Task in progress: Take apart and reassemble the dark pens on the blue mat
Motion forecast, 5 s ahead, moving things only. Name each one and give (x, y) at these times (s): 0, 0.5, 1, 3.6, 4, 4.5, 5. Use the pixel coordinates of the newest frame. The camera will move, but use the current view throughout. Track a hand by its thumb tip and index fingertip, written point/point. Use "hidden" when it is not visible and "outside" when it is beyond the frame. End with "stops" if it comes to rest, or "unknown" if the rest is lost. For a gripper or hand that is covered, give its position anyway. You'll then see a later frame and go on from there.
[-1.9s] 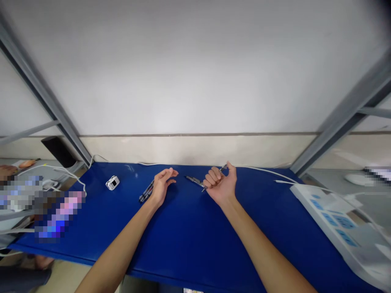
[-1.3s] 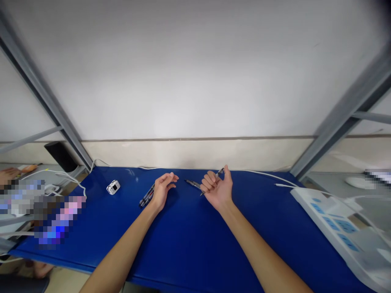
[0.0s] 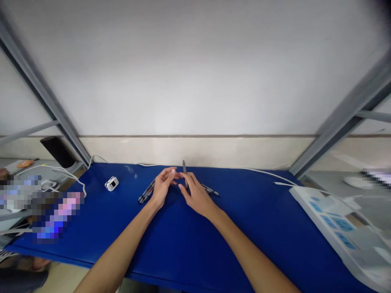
dark pen: (185, 173) (170, 192) hidden (159, 188) stops
left hand: (175, 172)/(177, 169) (178, 173)/(180, 172) (181, 185)/(181, 175) (194, 239)/(198, 242) (188, 172)/(192, 167) (188, 176)/(187, 174) (190, 178)/(189, 175)
right hand: (182, 186)/(178, 171) (180, 192)/(172, 183) (187, 185)/(186, 175) (187, 180)/(190, 181) (190, 179)/(187, 180) (185, 182)/(186, 178) (189, 181)/(188, 174)

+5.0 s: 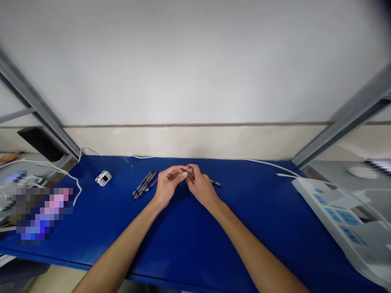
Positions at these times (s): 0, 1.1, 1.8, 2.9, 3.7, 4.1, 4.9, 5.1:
dark pen: (189, 175) (180, 171) (169, 165) (185, 170) (180, 169) stops
left hand: (188, 173)/(187, 169) (177, 165)/(172, 169) (162, 160)/(162, 162) (156, 158)/(156, 159) (182, 169)/(180, 165) (181, 169)/(180, 166) (181, 170)/(178, 162) (179, 168)/(175, 160)
right hand: (187, 174)/(186, 167) (184, 173)/(183, 174) (189, 174)/(180, 167) (186, 171)/(185, 166) (184, 174)/(182, 173) stops

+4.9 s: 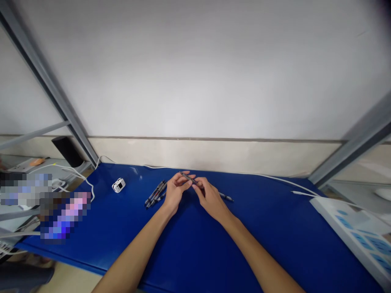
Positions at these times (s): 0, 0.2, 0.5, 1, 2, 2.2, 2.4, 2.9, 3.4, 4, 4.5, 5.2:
dark pen: (193, 181) (193, 182) (192, 181) (191, 181) (225, 184) (227, 188) (227, 187) (218, 174) (178, 196) (180, 184) hidden hidden
dark pen: (224, 196) (224, 196) (224, 196) (224, 196) (224, 196) (224, 196) (224, 196) (224, 196) (224, 196) (205, 186) (198, 185) (192, 184)
left hand: (193, 181)/(190, 173) (192, 179)/(188, 171) (189, 178)/(186, 171) (188, 176)/(188, 177) (173, 169)/(179, 170) (174, 170)/(180, 171) (174, 169)/(180, 171) (164, 166)/(170, 169) (170, 168)/(175, 170) (190, 180)/(190, 184) (196, 182)/(198, 175) (190, 177)/(187, 177)
right hand: (197, 185)/(195, 184) (196, 186)/(194, 186) (197, 185)/(195, 184) (197, 184)/(194, 187) (238, 167)/(232, 181) (240, 173)/(239, 186) (240, 172)/(237, 185) (230, 166)/(217, 174) (181, 206)/(178, 190) (208, 186)/(208, 186) (198, 188)/(199, 179) (195, 187)/(194, 191)

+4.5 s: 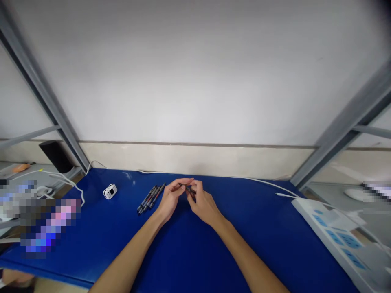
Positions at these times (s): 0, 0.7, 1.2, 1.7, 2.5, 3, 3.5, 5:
dark pen: (188, 189) (183, 188) (186, 187) (184, 185) (177, 181) (175, 180) (190, 186) (189, 185)
left hand: (187, 186)/(189, 179) (181, 182)/(179, 181) (180, 180)/(178, 183) (177, 179)/(174, 181) (170, 174)/(169, 175) (167, 173)/(166, 174) (183, 183)/(183, 180) (181, 181)/(179, 174)
right hand: (189, 192)/(190, 183) (186, 191)/(185, 195) (188, 191)/(188, 192) (189, 190)/(189, 188) (192, 189)/(186, 181) (192, 187)/(189, 185) (190, 190)/(190, 189) (190, 189)/(189, 189)

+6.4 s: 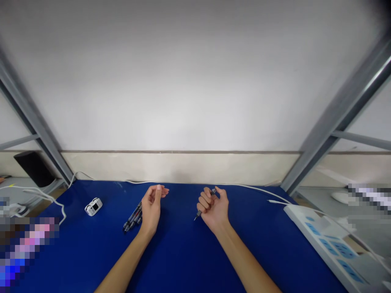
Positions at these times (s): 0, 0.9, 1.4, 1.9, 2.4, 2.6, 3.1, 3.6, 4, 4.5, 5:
dark pen: (206, 203) (191, 190) (171, 208) (161, 200) (160, 209) stops
dark pen: (132, 216) (138, 207) (148, 197) (149, 197) (146, 206) stops
dark pen: (134, 220) (143, 207) (152, 198) (152, 197) (149, 209) stops
left hand: (160, 186)/(164, 187) (144, 211)/(144, 193) (163, 220)/(164, 198) (167, 218)/(169, 201) (141, 197)/(145, 190) (132, 194)/(136, 188) (152, 232)/(152, 195) (150, 214)/(148, 193) (143, 201)/(143, 194) (146, 204)/(145, 198) (148, 205)/(146, 200)
right hand: (214, 185)/(212, 197) (202, 182)/(192, 187) (167, 225)/(165, 207) (165, 225)/(163, 208) (192, 188)/(192, 190) (202, 185)/(198, 187) (208, 184)/(201, 189) stops

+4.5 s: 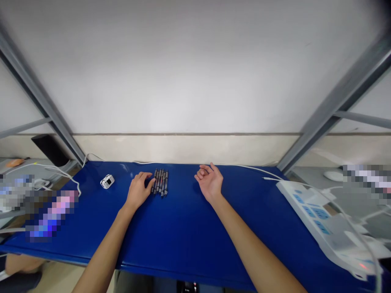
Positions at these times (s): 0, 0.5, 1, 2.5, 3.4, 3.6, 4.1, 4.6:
dark pen: (155, 181) (155, 181) (155, 181) (146, 169) (171, 174) (188, 168) (181, 170) (176, 170)
left hand: (154, 179)/(153, 175) (155, 180)/(154, 177) (155, 180)/(154, 177) (145, 173)/(146, 167) (174, 179)/(172, 177) (189, 175)/(188, 170) (178, 167)/(178, 165) (179, 168)/(177, 163)
right hand: (213, 162)/(203, 168) (212, 162)/(203, 167) (211, 162)/(203, 167) (212, 162)/(203, 167) (188, 172)/(186, 169) (187, 172)/(183, 174) (182, 177)/(182, 180) (181, 177)/(181, 181)

